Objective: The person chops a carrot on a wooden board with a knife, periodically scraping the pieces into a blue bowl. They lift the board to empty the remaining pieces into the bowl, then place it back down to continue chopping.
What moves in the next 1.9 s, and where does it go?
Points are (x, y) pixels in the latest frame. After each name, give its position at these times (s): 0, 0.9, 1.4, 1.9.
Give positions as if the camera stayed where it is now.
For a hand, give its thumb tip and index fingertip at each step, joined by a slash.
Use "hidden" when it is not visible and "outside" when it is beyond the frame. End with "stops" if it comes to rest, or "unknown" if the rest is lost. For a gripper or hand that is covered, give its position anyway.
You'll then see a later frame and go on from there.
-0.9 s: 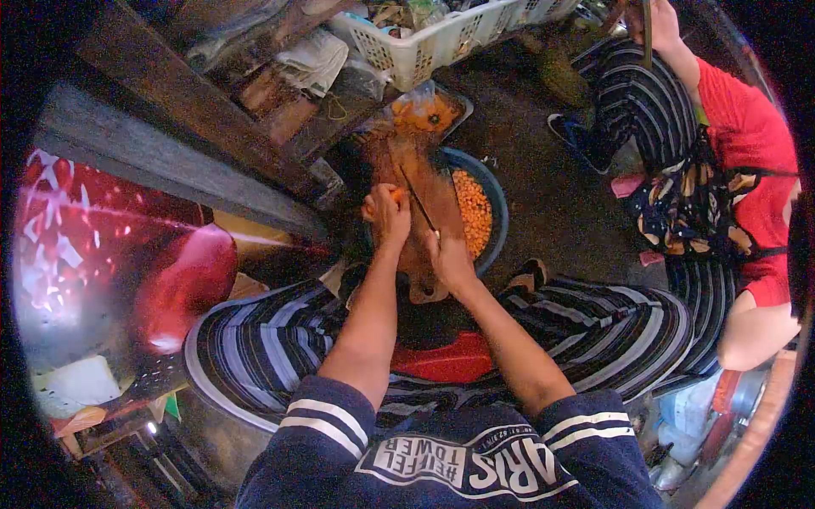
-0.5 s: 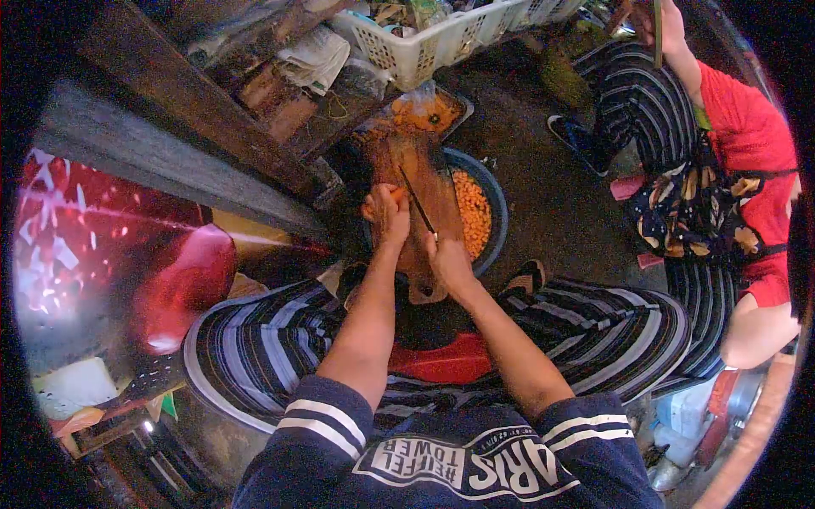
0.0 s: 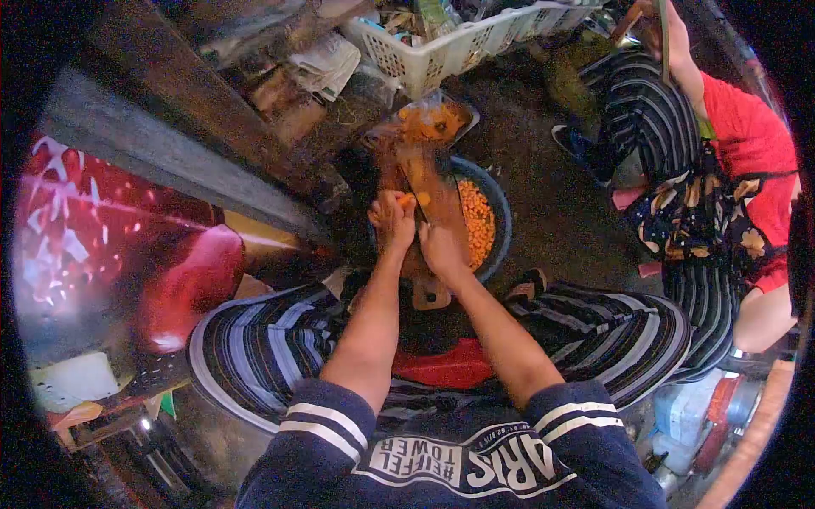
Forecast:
kitchen knife: (416, 204) (447, 171) (434, 195) (414, 210)
small carrot end: (423, 199) (456, 159) hidden hidden
left hand: (414, 201)/(400, 196) (410, 206)/(405, 196) (396, 201)/(395, 189) (399, 199)/(398, 196)
right hand: (422, 226)/(430, 237) (461, 158)/(461, 167) (442, 224)/(451, 215) (427, 249)/(439, 247)

